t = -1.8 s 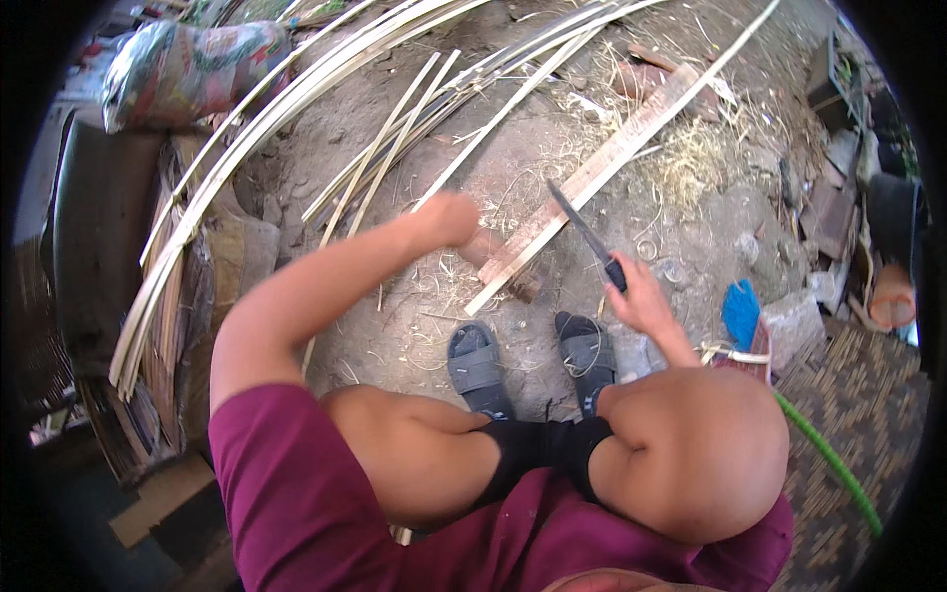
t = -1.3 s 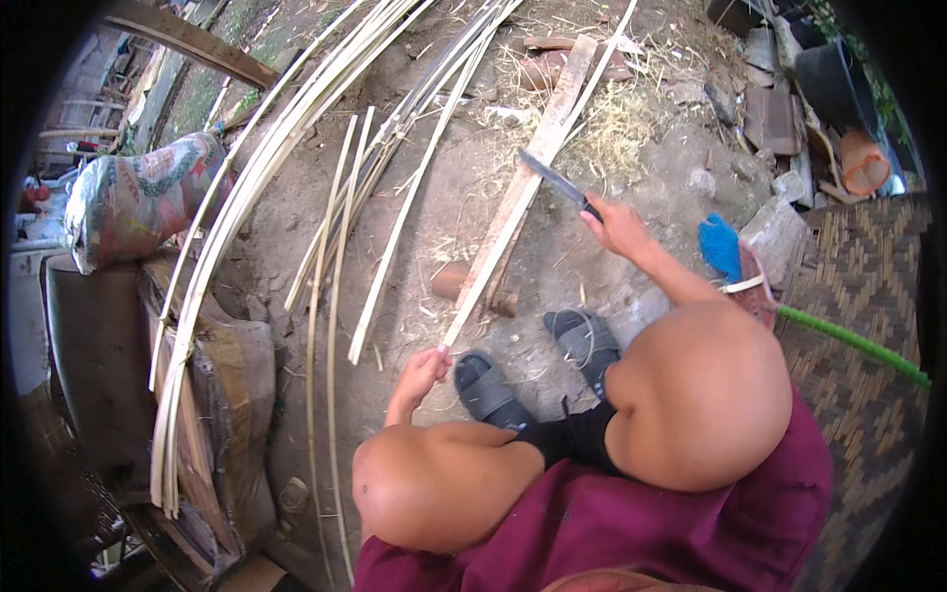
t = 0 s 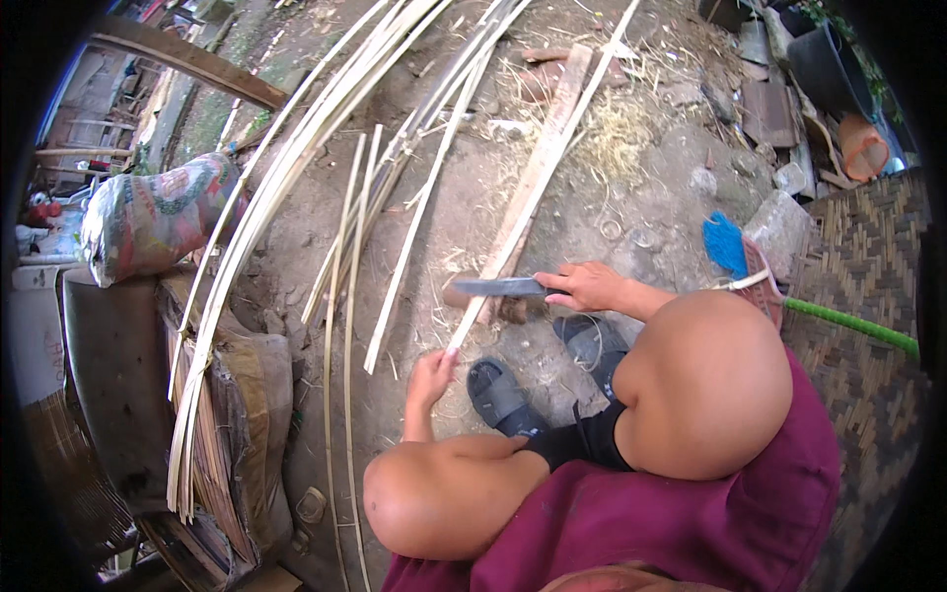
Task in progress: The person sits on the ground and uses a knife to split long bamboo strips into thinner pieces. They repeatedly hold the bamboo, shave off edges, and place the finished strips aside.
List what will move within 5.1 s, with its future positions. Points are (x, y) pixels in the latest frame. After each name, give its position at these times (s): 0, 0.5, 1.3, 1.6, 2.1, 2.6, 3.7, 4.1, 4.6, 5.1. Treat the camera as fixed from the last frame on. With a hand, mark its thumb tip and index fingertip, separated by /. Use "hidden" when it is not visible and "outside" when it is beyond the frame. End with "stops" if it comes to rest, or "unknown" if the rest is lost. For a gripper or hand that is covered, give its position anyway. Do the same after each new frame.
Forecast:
knife with black handle: (511, 287) (574, 184) (575, 174) (609, 161) (626, 152) (595, 158) (522, 276) (497, 291) (528, 241) (561, 202)
long bamboo strip: (545, 181) (539, 194) (499, 274) (505, 266) (498, 276) (492, 281) (500, 262) (479, 283) (504, 261) (498, 278)
left hand: (452, 350)/(455, 365) (436, 365)/(437, 383) (429, 397)/(427, 407) (453, 373)/(445, 375) (457, 365)/(451, 373) (431, 417)/(433, 430) (465, 354)/(475, 380) (449, 378)/(459, 396) (463, 349)/(473, 367) (447, 392)/(454, 405)
right hand: (554, 289)/(545, 270) (598, 210)/(600, 199) (598, 203)/(600, 188) (628, 194)/(631, 187) (638, 183)/(642, 174) (613, 187)/(615, 175) (557, 307)/(547, 285) (538, 302)/(529, 280) (562, 268)/(560, 248) (588, 229)/(588, 210)

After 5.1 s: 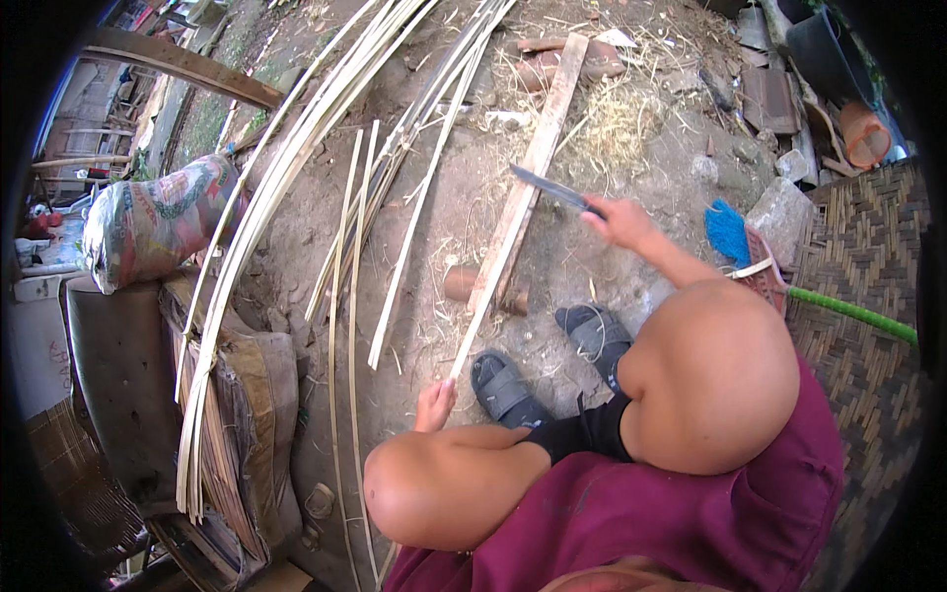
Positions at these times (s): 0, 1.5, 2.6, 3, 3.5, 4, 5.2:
small bundle of bamboo strips: (342, 323) (305, 351) (42, 223) (79, 205) (144, 165) (263, 69) (305, 36)
left hand: (450, 385)/(457, 398) (370, 376)/(336, 377) (269, 340)/(277, 364) (273, 342)/(285, 373) (294, 325)/(292, 363) (354, 281)/(346, 312) (335, 254)/(326, 283)
right hand: (586, 218)/(585, 200) (605, 226)/(603, 205) (354, 73)/(349, 49) (253, 87)/(248, 63) (322, 93)/(337, 89) (365, 78)/(380, 82) (377, 15)/(350, 58)

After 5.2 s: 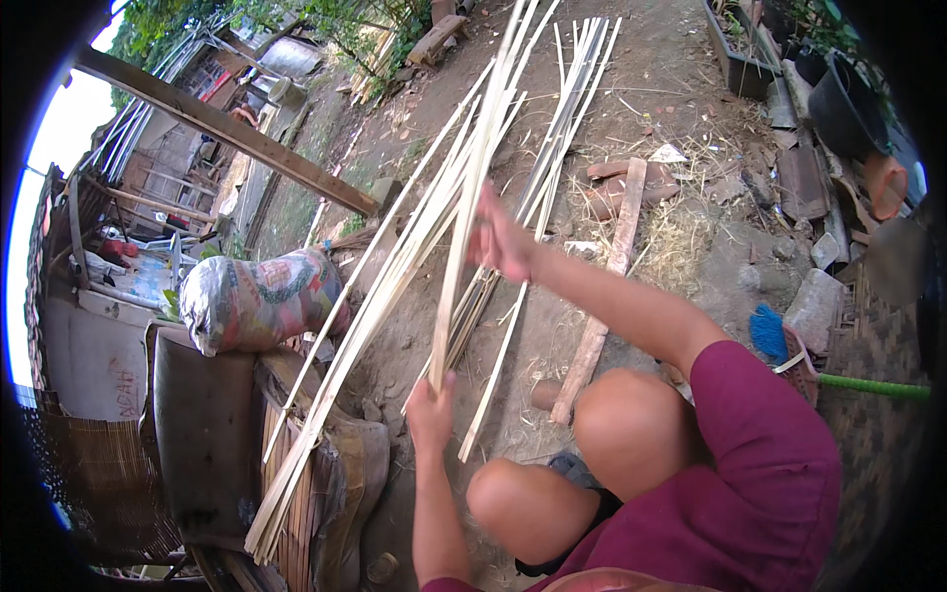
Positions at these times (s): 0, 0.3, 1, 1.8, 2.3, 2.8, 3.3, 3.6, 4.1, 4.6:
small bundle of bamboo strips: (462, 244) (466, 221) (597, 260) (533, 323) (531, 336) (561, 330) (570, 327) stops
left hand: (451, 374)/(440, 394) (499, 189)/(476, 212) (552, 383)/(550, 386) (451, 394)/(441, 387) (391, 463)/(416, 448) (471, 467)/(463, 467) (464, 463)/(468, 478) (477, 471)/(484, 486) stops
right hand: (486, 183)/(460, 207) (444, 345)/(439, 328) (613, 196)/(603, 205) (529, 333)/(525, 328) (526, 348)/(521, 346) (541, 371)/(524, 365) (551, 388)/(548, 370) (552, 397)/(551, 373) (542, 396)/(554, 373) (525, 383)/(543, 366)

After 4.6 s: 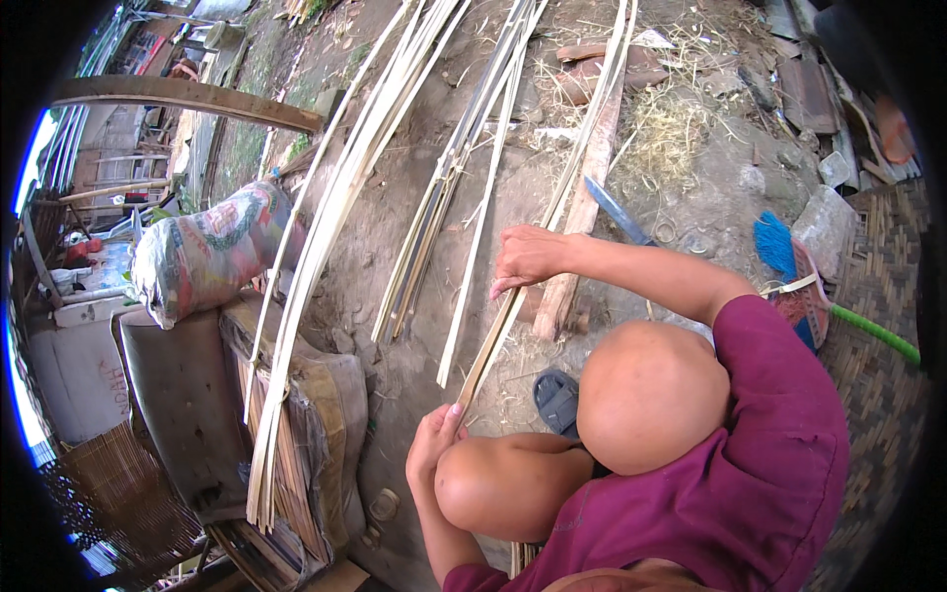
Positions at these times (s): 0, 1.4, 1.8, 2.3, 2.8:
small bundle of bamboo strips: (550, 219) (548, 192) (538, 214) (547, 195) (552, 191)
left hand: (457, 406)/(466, 425) (473, 452)/(481, 453) (491, 450)/(489, 444) (486, 422)/(473, 415) (529, 278)/(534, 296)
right hand: (498, 298)/(518, 275) (538, 176)/(535, 203) (546, 157)/(537, 189) (541, 163)/(544, 197) (551, 179)/(539, 199)

